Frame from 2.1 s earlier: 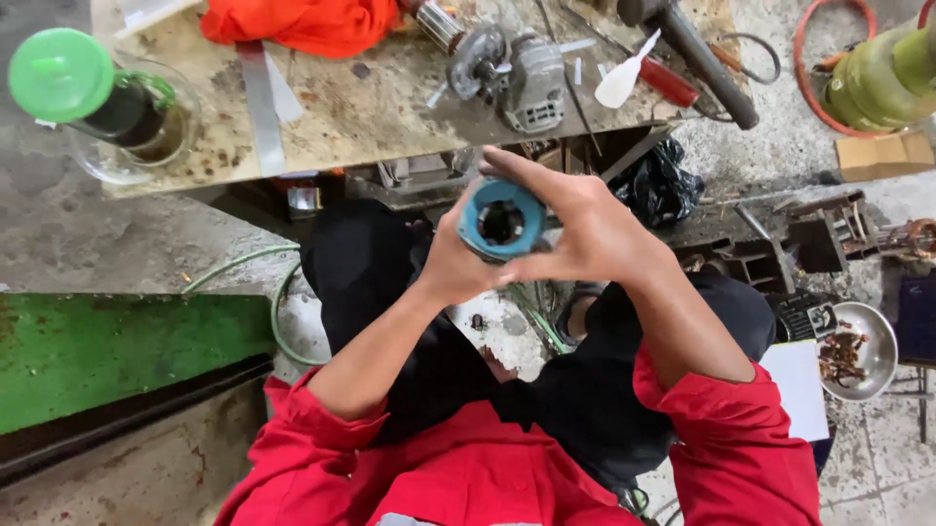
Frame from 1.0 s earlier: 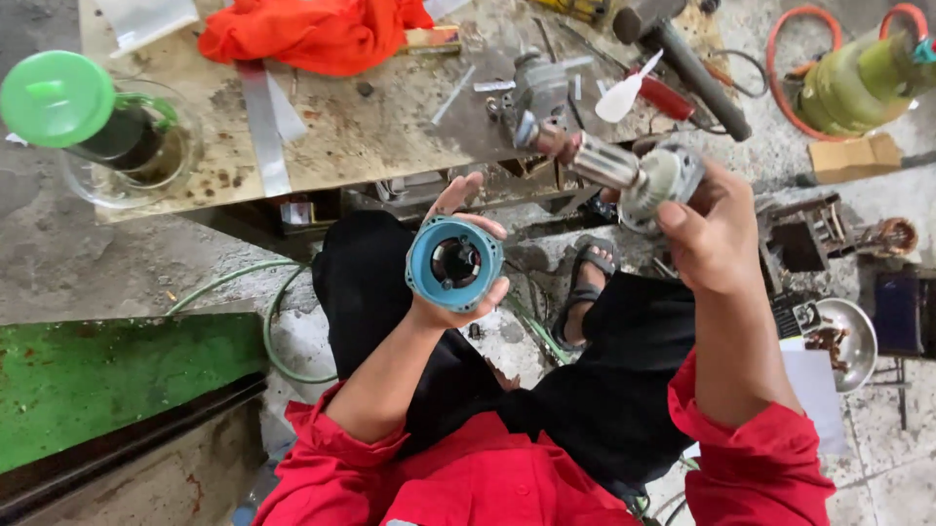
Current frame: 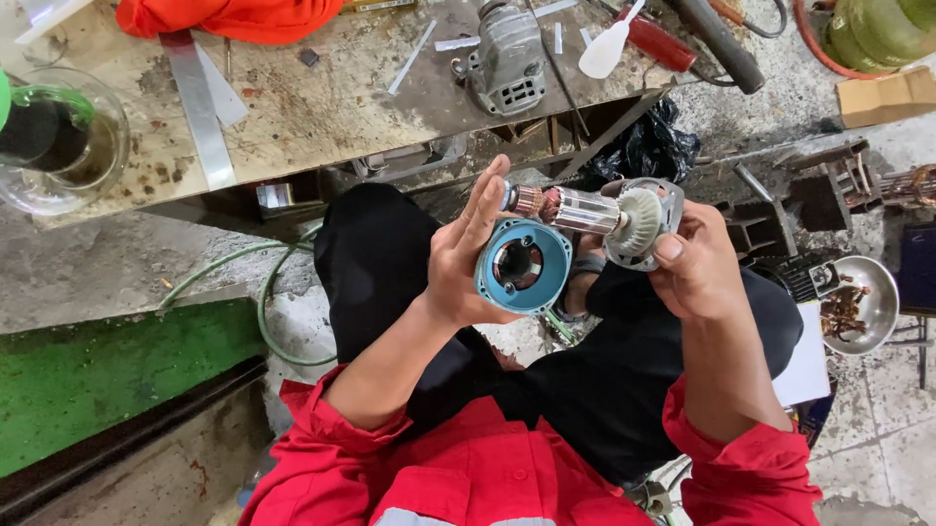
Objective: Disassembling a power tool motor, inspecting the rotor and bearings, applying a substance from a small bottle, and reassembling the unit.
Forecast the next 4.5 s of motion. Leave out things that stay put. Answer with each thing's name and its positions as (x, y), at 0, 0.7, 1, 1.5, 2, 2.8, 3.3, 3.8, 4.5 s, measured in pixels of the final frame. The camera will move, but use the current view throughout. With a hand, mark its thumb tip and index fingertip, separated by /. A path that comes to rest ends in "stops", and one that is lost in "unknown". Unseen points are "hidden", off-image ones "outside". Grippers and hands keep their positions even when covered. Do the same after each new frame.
teal grinder motor housing: (521, 266) (507, 259) (528, 279) (539, 286) (528, 299) (523, 274) (547, 267) (555, 281) (557, 289)
motor rotor with fan and metal end plate: (597, 213) (670, 259) (617, 288) (580, 289) (569, 298) (560, 269) (647, 243) (657, 240) (654, 234)
left hand: (550, 296)/(493, 181) (529, 297)/(496, 181) (561, 298)/(538, 207) (579, 322)/(566, 218) (574, 358)/(575, 211) (580, 331)/(556, 180) (583, 322)/(559, 193) (581, 334)/(559, 219) (580, 343)/(567, 241)
right hand: (654, 243)/(614, 198) (711, 324)/(732, 185) (646, 345)/(682, 228) (599, 331)/(590, 229) (600, 348)/(551, 246) (576, 329)/(552, 220) (685, 316)/(713, 159) (673, 326)/(780, 147) (691, 307)/(776, 114)

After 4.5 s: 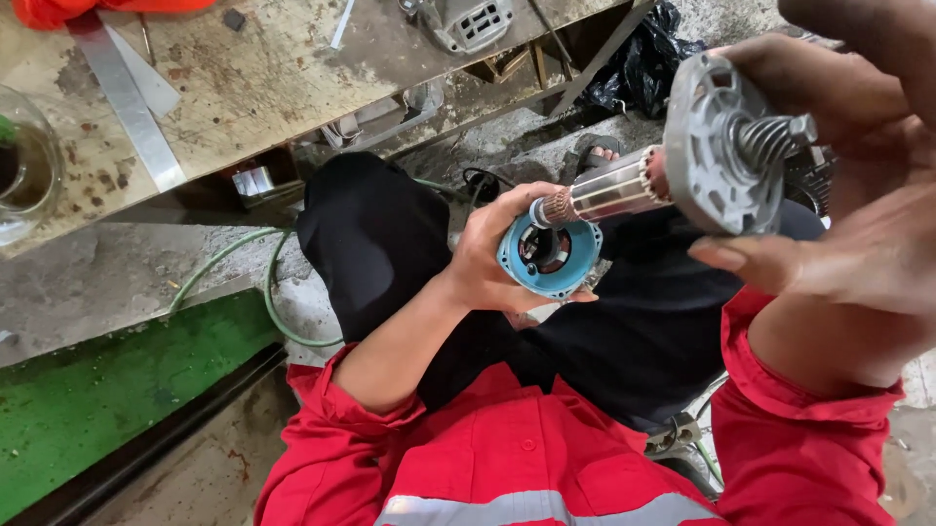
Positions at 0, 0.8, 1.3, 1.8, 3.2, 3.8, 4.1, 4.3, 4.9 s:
teal grinder motor housing: (548, 250) (494, 217) (413, 97) (351, 7) outside stops
motor rotor with fan and metal end plate: (651, 175) (693, 136) (702, 127) (688, 94) (663, 59) (564, 132) (605, 161) (610, 174) (615, 192)
left hand: (584, 301)/(558, 192) (502, 291)/(496, 164) unknown
right hand: (703, 253)/outside (814, 111)/(761, 1) (828, 134)/outside (803, 126)/outside (757, 118)/(762, 10) (655, 133)/(673, 62) (637, 143)/(634, 79) (633, 149)/(626, 101) (641, 161)/(636, 119)

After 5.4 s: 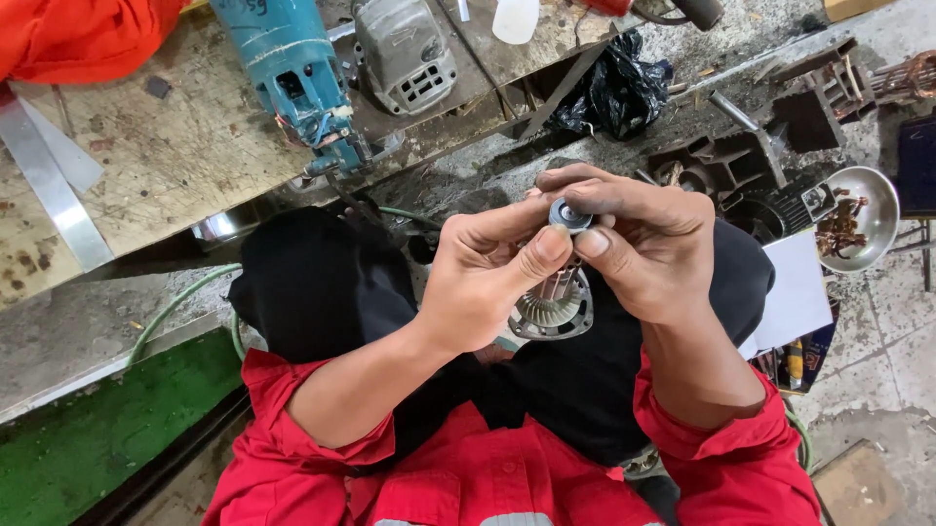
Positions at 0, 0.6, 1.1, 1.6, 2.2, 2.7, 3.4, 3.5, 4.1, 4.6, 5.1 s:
left hand: (560, 240)/(581, 196) (561, 243)/(582, 202) (562, 244)/(582, 206) (562, 242)/(582, 202) (561, 239)/(581, 203) (565, 241)/(586, 198) (578, 255)/(592, 209) (576, 252)/(592, 207) (566, 242)/(576, 196) stops
right hand: (585, 240)/(577, 197) (586, 246)/(577, 202) (586, 246)/(578, 201) (585, 243)/(579, 204) (582, 241)/(579, 199) (587, 237)/(581, 199) (598, 257)/(600, 215) (596, 255)/(597, 214) (587, 243)/(587, 207) (585, 244)/(586, 205) (581, 237)/(584, 206)

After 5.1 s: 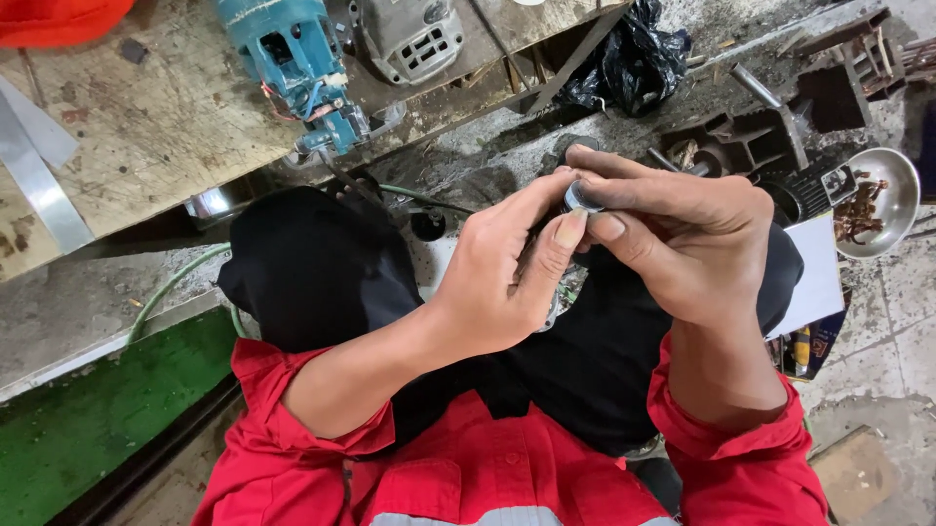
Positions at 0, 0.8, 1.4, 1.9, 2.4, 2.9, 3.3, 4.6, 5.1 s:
motor rotor with fan and metal end plate: (565, 251) (569, 250) (571, 254) (572, 252) (571, 250) (576, 253) (575, 252) (548, 246) (524, 237)
small white squeeze bottle with nozzle: outside outside outside outside hidden hidden hidden hidden (722, 158)
left hand: (575, 225)/(584, 176) (577, 228)/(585, 175) (578, 228)/(589, 174) (576, 231)/(588, 176) (575, 227)/(586, 173) (578, 257)/(597, 206) (581, 259)/(596, 208) (566, 254)/(589, 202) (549, 256)/(556, 198)
right hand: (594, 224)/(598, 191) (595, 209)/(594, 193) (597, 213)/(594, 195) (599, 212)/(596, 199) (597, 208)/(597, 192) (606, 254)/(613, 200) (603, 254)/(619, 198) unknown

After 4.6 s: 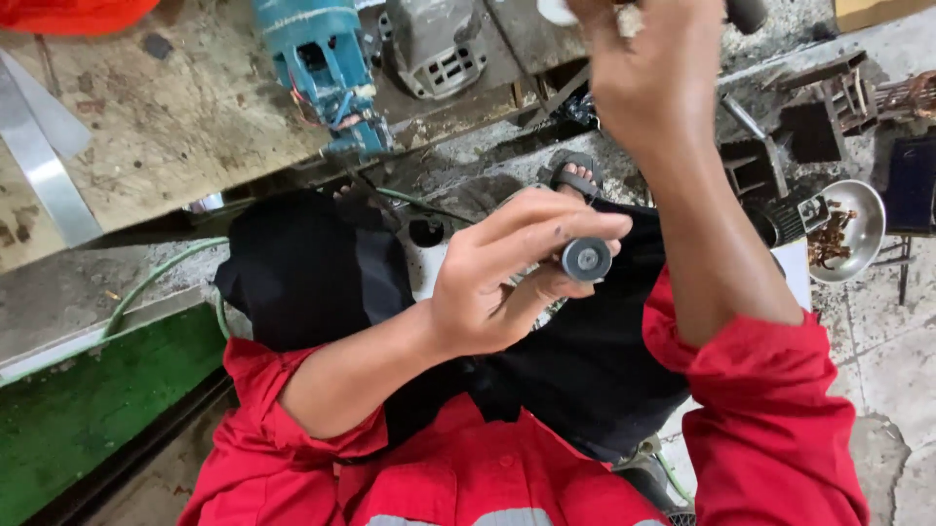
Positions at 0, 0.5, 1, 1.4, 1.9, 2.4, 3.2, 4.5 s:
motor rotor with fan and metal end plate: (570, 263) (550, 254) (543, 248) (548, 247) (552, 247) (559, 248) (561, 241) (542, 222)
small white squeeze bottle with nozzle: hidden (758, 201) (766, 272) (770, 278) (783, 291) (791, 300) (818, 239) outside
left hand: (587, 272)/(612, 225) (573, 274)/(583, 219) (564, 273)/(578, 213) (566, 270)/(584, 213) (570, 270)/(586, 211) (577, 270)/(592, 216) (567, 254)/(601, 206) (534, 218)/(561, 143)

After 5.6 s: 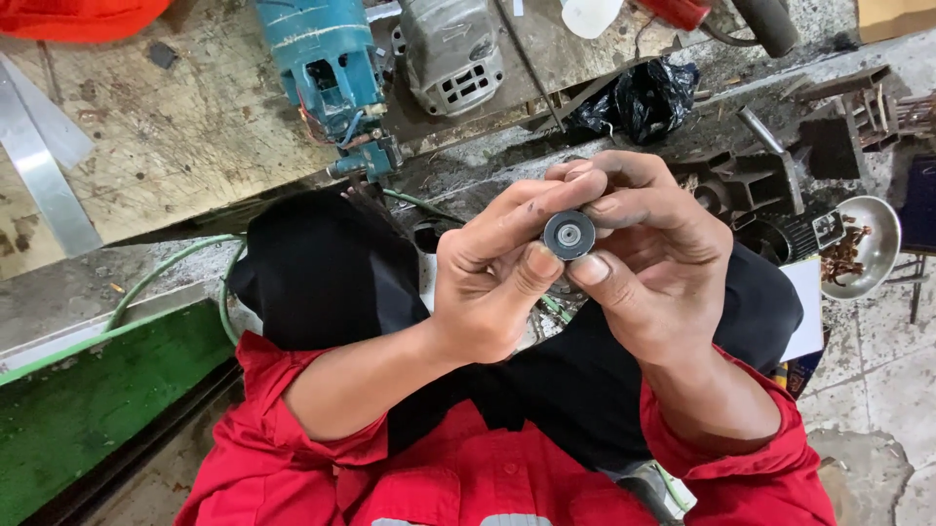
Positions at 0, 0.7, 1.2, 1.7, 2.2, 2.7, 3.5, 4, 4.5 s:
left hand: (550, 253)/(580, 187) (558, 268)/(586, 189) (564, 273)/(598, 197) (564, 273)/(600, 197) (570, 274)/(605, 197) (573, 280)/(607, 201) (568, 285)/(600, 212) (570, 285)/(603, 207) (566, 277)/(602, 202)
right hand: (584, 264)/(601, 214) (591, 276)/(607, 226) (597, 277)/(616, 232) (600, 279)/(622, 230) (606, 277)/(626, 233) (598, 277)/(621, 239) stops

